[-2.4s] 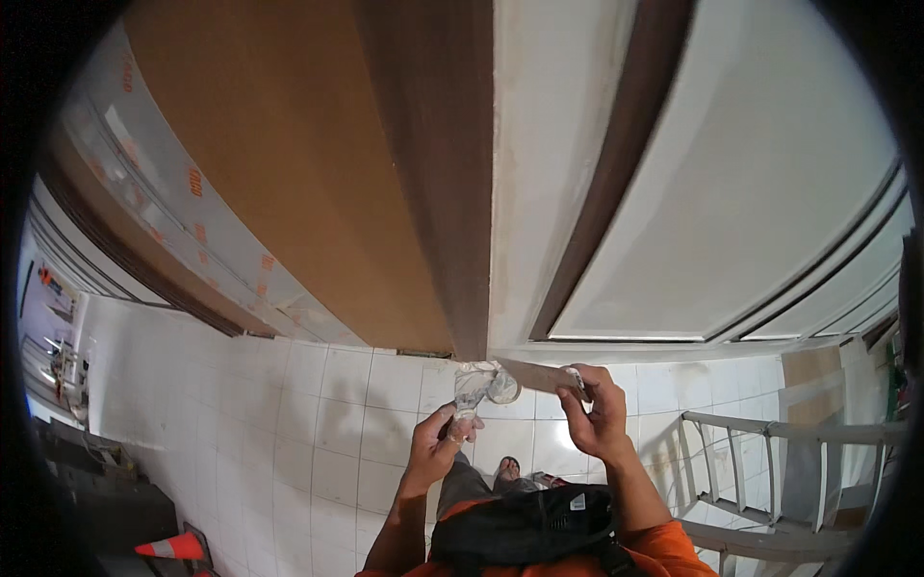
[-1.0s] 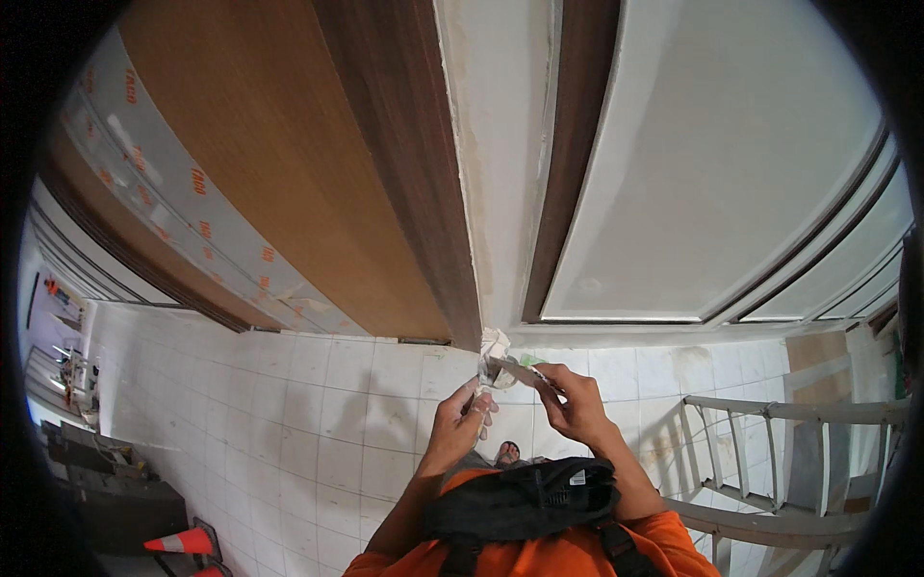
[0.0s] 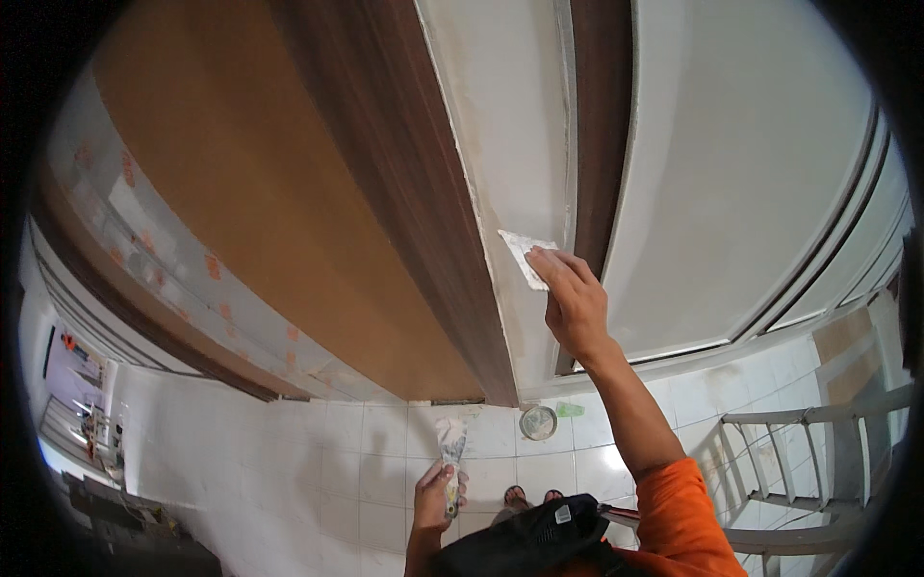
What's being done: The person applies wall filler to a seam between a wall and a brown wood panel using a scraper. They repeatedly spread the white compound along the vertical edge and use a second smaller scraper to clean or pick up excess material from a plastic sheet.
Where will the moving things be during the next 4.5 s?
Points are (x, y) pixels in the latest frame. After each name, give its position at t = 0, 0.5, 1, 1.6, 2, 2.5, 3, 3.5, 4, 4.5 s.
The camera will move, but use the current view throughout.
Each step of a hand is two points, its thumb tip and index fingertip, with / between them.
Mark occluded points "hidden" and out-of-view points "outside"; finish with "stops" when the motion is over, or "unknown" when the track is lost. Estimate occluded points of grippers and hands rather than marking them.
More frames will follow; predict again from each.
wide rectangular metal scraper: (531, 260) (530, 239) (521, 231) (522, 251) (517, 238) (522, 277) (533, 329) (520, 368) (515, 414) (530, 410)
small putty knife with handle: (452, 460) (430, 483) (440, 494) (440, 496) (432, 500) (430, 500) (430, 488) (436, 462) (460, 449) (444, 447)
left hand: (450, 468)/(457, 461) (428, 491)/(434, 488) (439, 501)/(446, 498) (438, 506)/(443, 504) (432, 511)/(437, 507) (429, 509)/(433, 506) (429, 497)/(434, 493) (430, 470)/(441, 467) (451, 455)/(469, 449) (430, 464)/(451, 459)
right hand: (553, 278)/(532, 254) (519, 268)/(505, 248) (515, 263)/(496, 246) (514, 280)/(498, 260) (509, 266)/(493, 247) (518, 303)/(505, 287) (540, 343)/(532, 320) (528, 372)/(527, 358) (533, 431)/(525, 415) (545, 427)/(526, 406)

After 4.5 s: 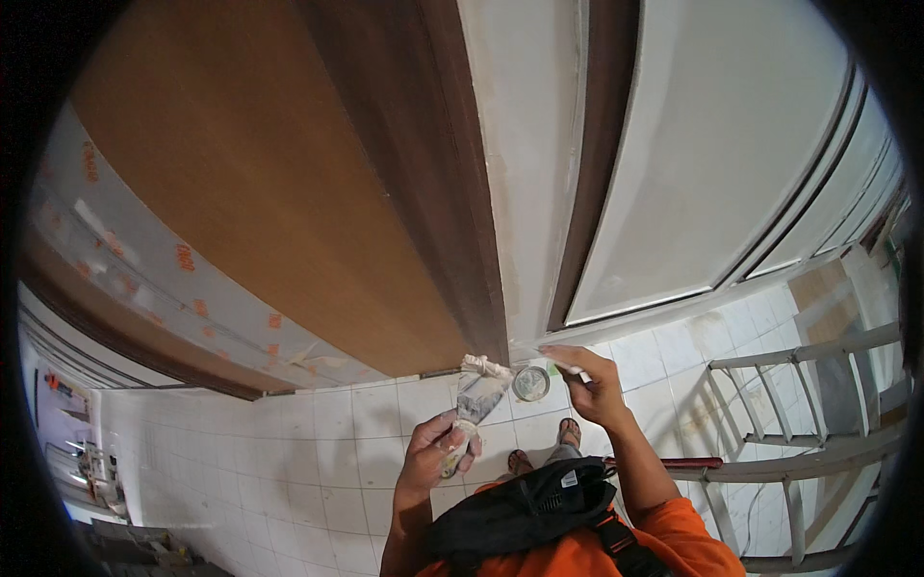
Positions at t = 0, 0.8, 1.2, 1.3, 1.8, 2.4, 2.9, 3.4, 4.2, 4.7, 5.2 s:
wide rectangular metal scraper: (552, 358) (533, 385) (542, 375) (539, 376) (521, 378) (532, 327) (526, 151) (532, 149) (516, 146) (531, 146) (523, 162)
small putty knife with handle: (471, 408) (468, 409) (472, 408) (473, 409) (477, 405) (456, 400) (438, 416) (446, 419) (455, 428) (459, 435) (449, 443)
left hand: (459, 428)/(478, 420) (467, 428)/(464, 406) (474, 434)/(474, 415) (474, 434)/(476, 414) (481, 424)/(483, 404) (462, 416)/(461, 400) (442, 423)/(441, 410) (449, 426)/(451, 418) (459, 439)/(462, 431) (463, 444)/(463, 435) (453, 451)/(455, 447)
right hand: (568, 374)/(549, 354) (573, 388)/(543, 379) (563, 389)/(547, 373) (560, 390)/(543, 374) (540, 392)/(525, 374) (544, 330)/(538, 315) (552, 168)/(535, 144) (532, 178)/(515, 158) (515, 176)/(495, 158) (526, 183)/(505, 159) (521, 190)/(500, 166)

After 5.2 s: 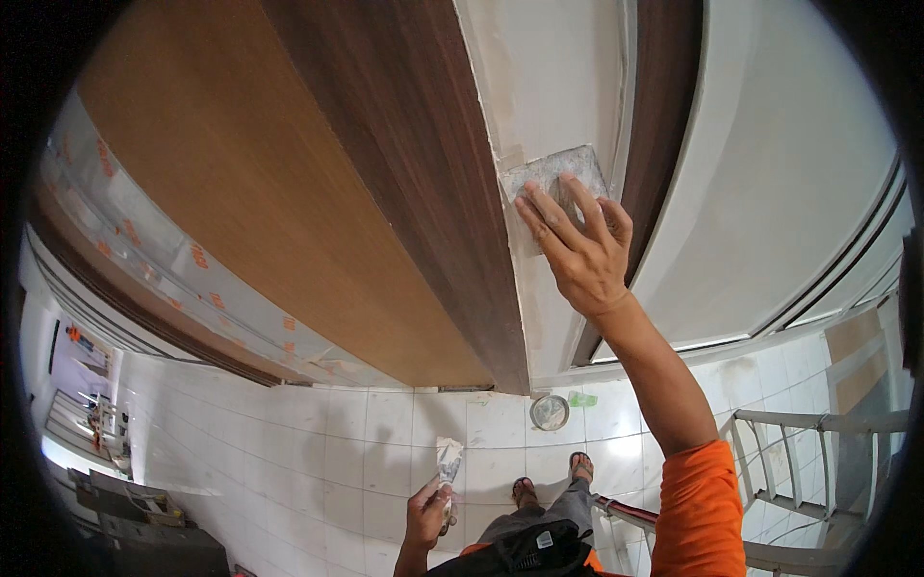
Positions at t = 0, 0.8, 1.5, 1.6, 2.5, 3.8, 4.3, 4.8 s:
wide rectangular metal scraper: (556, 196) (562, 174) (552, 265) (552, 273) (542, 410) (517, 444) (514, 439) (530, 401)
small putty knife with handle: (446, 479) (446, 480) (449, 476) (450, 476) (470, 452) (450, 450) (458, 446) (466, 434)
left hand: (448, 489)/(452, 483) (449, 490)/(455, 484) (452, 486)/(456, 483) (452, 486)/(456, 482) (459, 469)/(474, 450) (452, 477)/(455, 465) (457, 470)/(468, 468) (458, 447)/(472, 436)
right hand: (551, 230)/(527, 199) (554, 209)/(531, 180) (548, 291)/(535, 268) (550, 305)/(537, 283) (549, 425)/(538, 406) (522, 449)/(518, 430) (518, 446)/(516, 436) (539, 404)/(535, 394)

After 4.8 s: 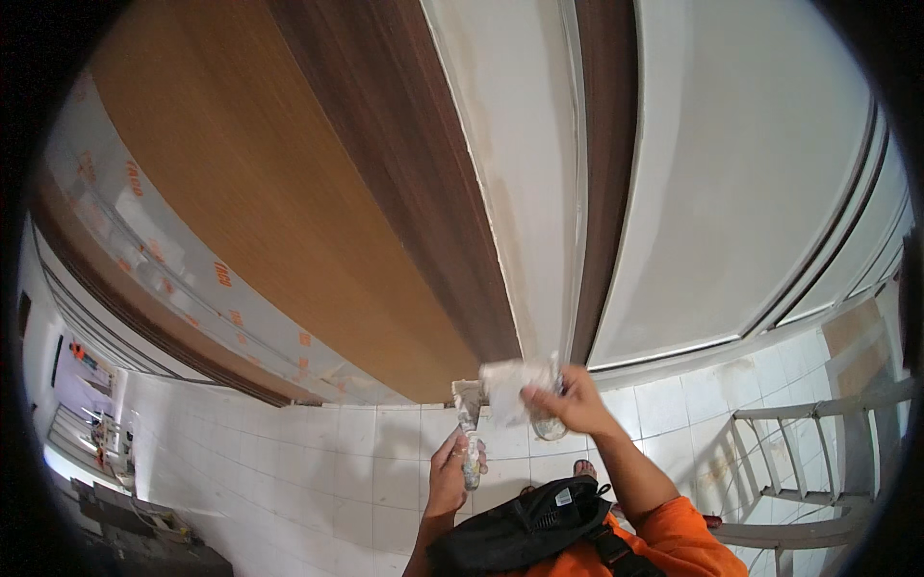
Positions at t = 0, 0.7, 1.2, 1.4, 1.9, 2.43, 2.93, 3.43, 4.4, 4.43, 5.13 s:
wide rectangular metal scraper: (520, 388) (520, 191) (514, 179) (509, 180) (507, 181) (515, 196) (515, 239) (534, 221) (555, 413) (557, 410) (582, 379)
small putty knife with handle: (468, 427) (471, 439) (478, 439) (481, 437) (481, 435) (477, 438) (473, 440) (470, 444) (476, 445) (478, 444) (530, 410)
left hand: (461, 438)/(473, 429) (463, 444)/(475, 439) (470, 446)/(482, 441) (473, 445)/(483, 439) (474, 443)/(485, 437) (469, 444)/(480, 437) (466, 445)/(478, 438) (460, 450)/(473, 445) (467, 449)/(478, 450) (470, 447)/(481, 448) (524, 414)/(532, 417)
right hand: (527, 389)/(524, 382) (540, 205)/(509, 186) (518, 205)/(490, 188) (510, 209)/(484, 190) (507, 213)/(481, 192) (511, 221)/(491, 200) (517, 272)/(495, 253) (528, 246)/(504, 218) (558, 411)/(558, 402) (561, 409)/(561, 401) (583, 386)/(579, 377)

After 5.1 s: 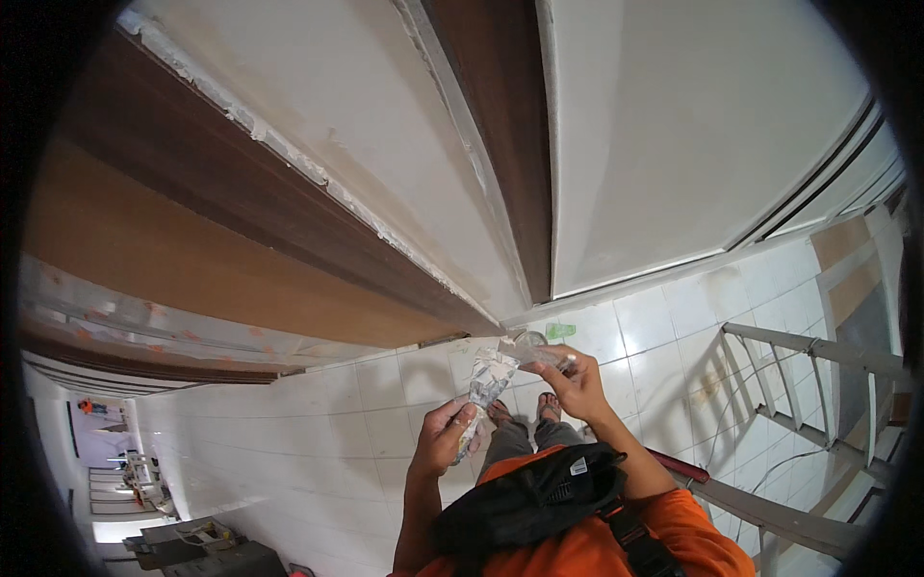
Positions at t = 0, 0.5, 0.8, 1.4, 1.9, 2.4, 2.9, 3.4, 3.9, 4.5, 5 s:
wide rectangular metal scraper: (537, 356) (532, 354) (550, 336) (542, 343) (536, 343) (531, 342) (542, 349) (482, 246) (412, 165) (467, 306) (469, 218)
small putty knife with handle: (479, 400) (487, 396) (471, 383) (478, 363) (483, 361) (483, 352) (492, 349) (435, 370) (395, 396) (400, 387) (452, 412)
left hand: (472, 408)/(484, 405) (472, 406)/(489, 404) (467, 402)/(481, 391) (479, 388)/(476, 361) (483, 384)/(480, 355) (487, 380)/(480, 351) (492, 378)/(487, 348) (437, 387)/(434, 369) (391, 403)/(399, 390) (399, 390)/(407, 389) (449, 416)/(453, 410)
right hand: (538, 365)/(533, 352) (565, 376)/(530, 356) (563, 354)/(552, 336) (548, 340)/(544, 330) (541, 342)/(536, 331) (539, 338)/(534, 327) (550, 340)/(540, 323) (488, 252)/(490, 227) (418, 152)/(427, 128) (473, 301)/(474, 287) (482, 228)/(474, 204)

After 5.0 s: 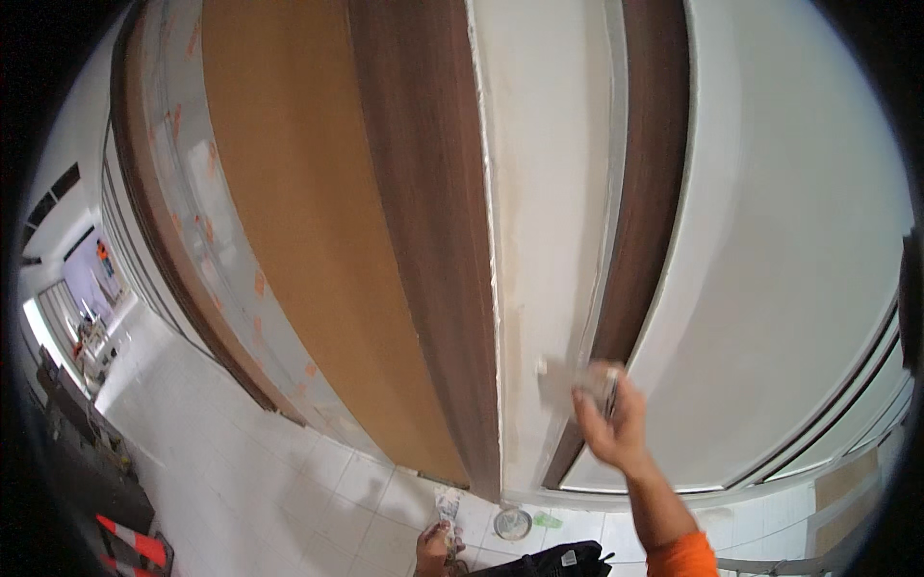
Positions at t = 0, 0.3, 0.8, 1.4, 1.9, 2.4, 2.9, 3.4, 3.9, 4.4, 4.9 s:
wide rectangular metal scraper: (576, 388) (540, 287) (561, 302) (564, 302) (552, 339) (556, 310) (550, 342) (563, 318) (573, 258) (567, 230) (560, 213)
small putty knife with handle: (448, 525) (452, 524) (415, 543) (421, 545) (422, 532) (400, 538) (403, 528) (407, 529) (403, 530) (418, 529) (438, 530)
left hand: (444, 526)/(449, 524) (452, 529)/(458, 529) (415, 548)/(422, 548) (419, 546)/(426, 546) (419, 536)/(427, 536) (399, 541)/(406, 541) (399, 530)/(407, 530) (405, 534)/(412, 533) (401, 533)/(408, 533) (417, 535)/(425, 533) (438, 533)/(445, 532)
right hand: (579, 397)/(583, 382) (571, 297)/(550, 283) (557, 331)/(537, 305) (546, 329)/(533, 307) (543, 367)/(527, 335) (543, 335)/(524, 300) (532, 365)/(525, 337) (548, 341)/(532, 310) (560, 286)/(534, 260) (568, 277)/(540, 264) (563, 267)/(544, 256)

